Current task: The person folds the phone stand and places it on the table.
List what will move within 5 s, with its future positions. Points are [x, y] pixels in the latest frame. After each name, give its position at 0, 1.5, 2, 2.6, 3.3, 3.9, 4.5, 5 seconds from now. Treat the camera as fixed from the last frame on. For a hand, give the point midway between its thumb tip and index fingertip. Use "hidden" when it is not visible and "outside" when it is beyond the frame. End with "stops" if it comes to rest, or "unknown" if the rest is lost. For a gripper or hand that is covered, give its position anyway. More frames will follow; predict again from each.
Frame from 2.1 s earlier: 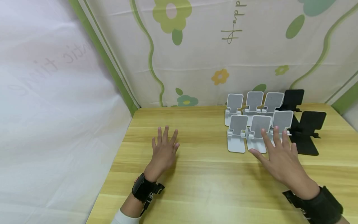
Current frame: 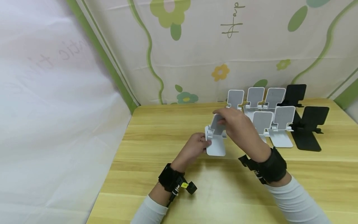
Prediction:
white phone stand: [216, 134] [212, 128] [214, 129] [214, 130] [207, 131] [199, 128] [197, 127] [201, 128]
left hand: [213, 141] [208, 135] [210, 136] [211, 137] [204, 133] [197, 129] stops
right hand: [217, 119] [213, 119] [213, 118] [215, 114] [208, 116] [201, 133] [201, 128] [207, 122]

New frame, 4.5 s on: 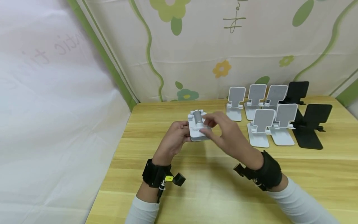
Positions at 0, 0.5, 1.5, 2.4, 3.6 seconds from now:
white phone stand: [198, 125] [202, 126] [203, 126] [203, 125] [138, 127]
left hand: [196, 125] [198, 125] [199, 125] [206, 133] [138, 134]
right hand: [202, 126] [209, 120] [209, 123] [209, 128] [262, 109]

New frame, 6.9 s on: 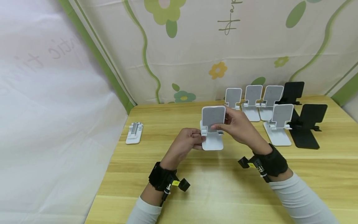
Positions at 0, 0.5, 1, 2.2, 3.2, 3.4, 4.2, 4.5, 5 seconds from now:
white phone stand: [213, 128] [214, 131] [212, 131] [199, 126] [205, 128] [205, 129] [202, 127] [196, 126] [158, 123]
left hand: [207, 138] [209, 140] [208, 139] [195, 129] [199, 128] [199, 129] [204, 137] [196, 134] [160, 132]
right hand: [213, 121] [214, 120] [215, 115] [205, 130] [212, 122] [211, 123] [210, 128] [214, 122] [264, 105]

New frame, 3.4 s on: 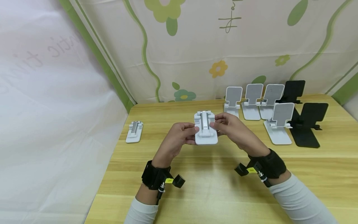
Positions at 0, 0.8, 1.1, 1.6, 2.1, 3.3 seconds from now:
white phone stand: [205, 128] [203, 126] [196, 125] [159, 122] [155, 129] [152, 131]
white phone stand: [280, 123] [280, 123] [280, 123] [275, 127] [277, 124] [272, 121]
left hand: [200, 128] [205, 136] [196, 133] [160, 131] [155, 137] [151, 134]
right hand: [212, 122] [210, 127] [215, 121] [265, 104] [283, 103] [280, 103]

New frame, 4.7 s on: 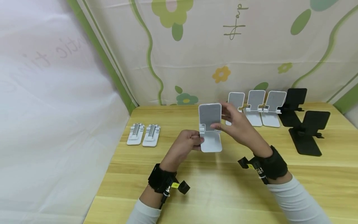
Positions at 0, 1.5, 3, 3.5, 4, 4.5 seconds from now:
white phone stand: [210, 128] [210, 136] [202, 129] stops
left hand: [205, 139] [203, 139] [194, 129] [197, 130] [200, 131] [201, 136]
right hand: [214, 116] [212, 125] [208, 125] [210, 127] [211, 129] [208, 131]

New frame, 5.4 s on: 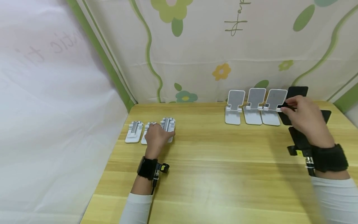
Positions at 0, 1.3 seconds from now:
right hand: [286, 104] [313, 109]

